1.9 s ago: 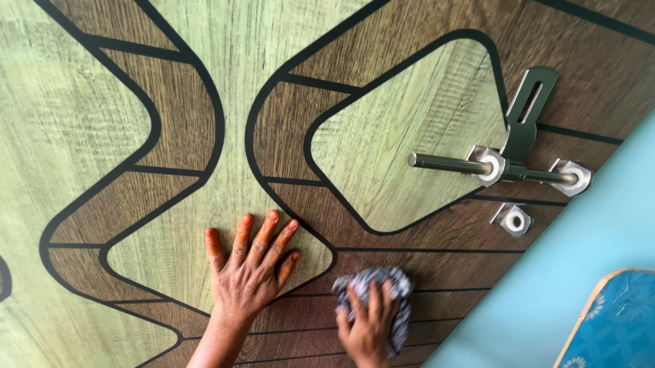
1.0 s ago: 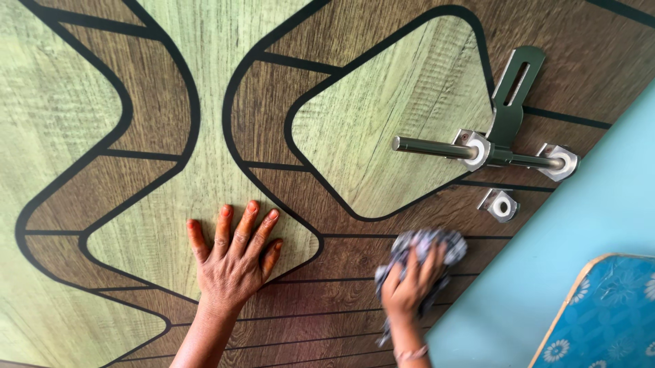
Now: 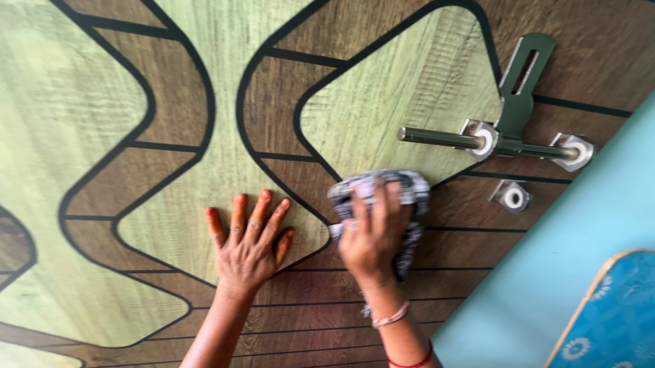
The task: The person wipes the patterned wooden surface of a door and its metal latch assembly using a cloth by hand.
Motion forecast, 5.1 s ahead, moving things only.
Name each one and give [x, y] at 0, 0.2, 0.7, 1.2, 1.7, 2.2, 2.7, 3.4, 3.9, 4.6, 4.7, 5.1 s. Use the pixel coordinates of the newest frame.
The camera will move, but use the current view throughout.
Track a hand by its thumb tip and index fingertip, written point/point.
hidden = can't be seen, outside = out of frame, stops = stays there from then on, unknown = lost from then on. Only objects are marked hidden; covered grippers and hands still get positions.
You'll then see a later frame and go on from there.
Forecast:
grey patterned cloth: [384, 210] [322, 210] [466, 205] [273, 163] [431, 192] [469, 205] [483, 198] [512, 238] [545, 206] [444, 305] [446, 302] [464, 252]
left hand: [290, 228]/[284, 199] [288, 229]/[276, 201] [289, 228]/[274, 196] [289, 234]/[270, 199] [282, 227]/[259, 195] [281, 226]/[255, 195] [279, 227]/[254, 196] [277, 227]/[249, 197] [278, 228]/[252, 198] [277, 225]/[251, 196] stops
right hand: [352, 214]/[356, 187] [293, 228]/[284, 203] [441, 200]/[460, 178] [238, 185]/[217, 157] [396, 182]/[400, 158] [442, 202]/[449, 182] [462, 179]/[484, 165] [509, 225]/[521, 213] [523, 188]/[543, 177] [432, 300]/[448, 293] [431, 294]/[449, 288] [440, 247]/[452, 235]

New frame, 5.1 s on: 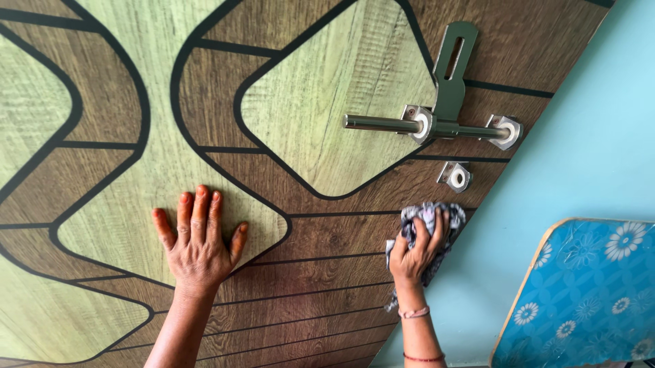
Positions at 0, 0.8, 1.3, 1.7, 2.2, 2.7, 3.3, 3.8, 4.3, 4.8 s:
grey patterned cloth: [428, 233] [288, 224] [413, 184] [279, 173] [284, 156] [263, 143] outside [223, 106] [237, 98] [108, 171]
left hand: [242, 222]/[213, 193] [241, 229]/[215, 196] [242, 227]/[214, 196] [259, 264]/[236, 225] [329, 203]/[302, 164] [310, 177]/[284, 137] [96, 150]/outside [282, 150]/[255, 107] [289, 144]/[272, 94] [178, 195]/[132, 162]
right hand: [406, 231]/[416, 218] [251, 245]/[245, 220] [383, 178]/[395, 160] [262, 196]/[262, 151] [348, 155]/[347, 128] [352, 146]/[367, 112] [354, 145]/[375, 116] [355, 141]/[372, 113] [361, 128]/[361, 120] [358, 128]/[355, 115]

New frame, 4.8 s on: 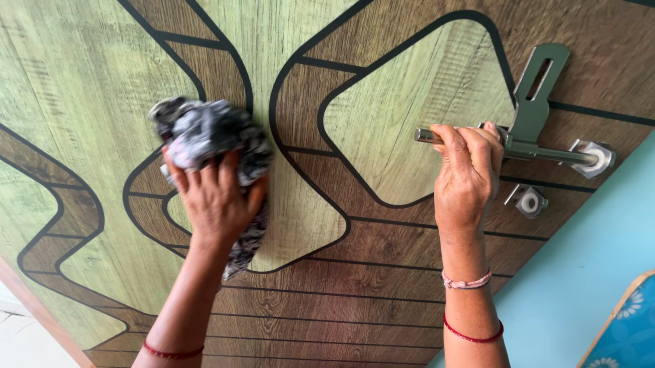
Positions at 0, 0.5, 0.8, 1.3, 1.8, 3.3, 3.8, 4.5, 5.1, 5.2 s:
grey patterned cloth: [215, 148] [288, 172] [377, 132] [252, 92] [64, 80] [317, 173] [209, 194] [48, 211] [88, 241] [117, 238]
left hand: [262, 177]/[233, 143] [330, 211]/[312, 171] [413, 178]/[404, 142] [295, 134]/[277, 94] [121, 115]/[78, 73] [344, 205]/[335, 185] [240, 217]/[227, 193] [85, 226]/[64, 209] [121, 247]/[96, 232] [151, 248]/[132, 231]
right hand: [435, 138]/[435, 126] [393, 187]/[402, 161] [404, 184]/[434, 156] [403, 183]/[441, 152] [408, 183]/[446, 153] [411, 183]/[447, 152] [407, 181]/[443, 151] [434, 196]/[438, 193] stops

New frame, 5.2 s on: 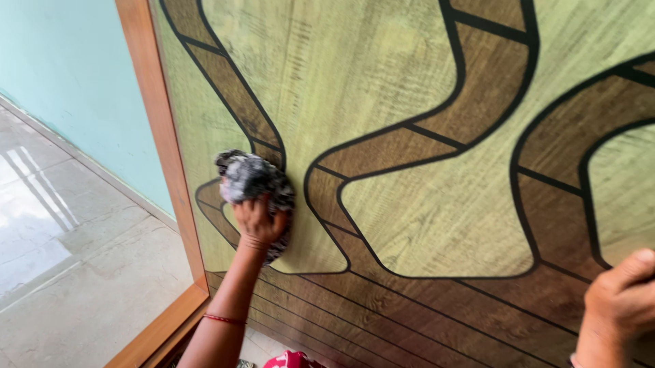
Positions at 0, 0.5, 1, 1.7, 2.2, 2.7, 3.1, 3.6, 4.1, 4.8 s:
grey patterned cloth: [256, 189] [368, 239] [453, 288] [397, 214] [647, 29] [385, 244] [365, 281] [461, 154] [458, 79] [314, 237]
left hand: [280, 208]/[268, 187] [389, 267]/[388, 240] [462, 314]/[466, 298] [424, 240]/[415, 212] outside [415, 263]/[404, 242] [387, 300]/[381, 272] [487, 200]/[488, 167] [484, 132]/[487, 85] [335, 256]/[329, 228]
right hand: [638, 270]/[640, 273] [653, 256]/outside [647, 263]/outside [654, 268]/outside [654, 266]/outside [650, 264]/outside unknown

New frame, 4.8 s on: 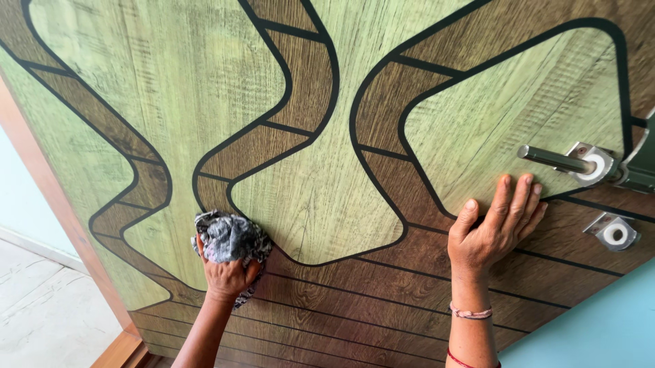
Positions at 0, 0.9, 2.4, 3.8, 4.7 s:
grey patterned cloth: [233, 243] [249, 51] [209, 13] [152, 80] [437, 144]
left hand: [258, 257]/[247, 232] [283, 97]/[267, 55] [244, 50]/outside [198, 116]/[169, 80] [460, 190]/[458, 160]

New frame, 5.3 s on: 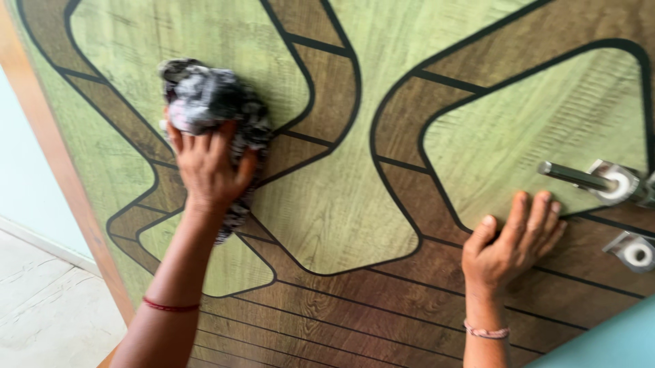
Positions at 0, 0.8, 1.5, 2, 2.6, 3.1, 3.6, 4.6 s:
grey patterned cloth: [217, 114] [119, 133] [378, 195] [437, 209] [473, 219] [593, 251] [543, 293] outside
left hand: [251, 151]/[232, 119] [156, 146]/[120, 122] [410, 223]/[402, 196] [437, 256]/[443, 223] [353, 212]/[348, 179] stops
right hand: [490, 215]/[521, 192] [482, 215]/[514, 194] [493, 261]/[528, 239] [430, 246]/[461, 204] [428, 225]/[449, 199] [554, 241]/[581, 217] [520, 288]/[541, 270] outside

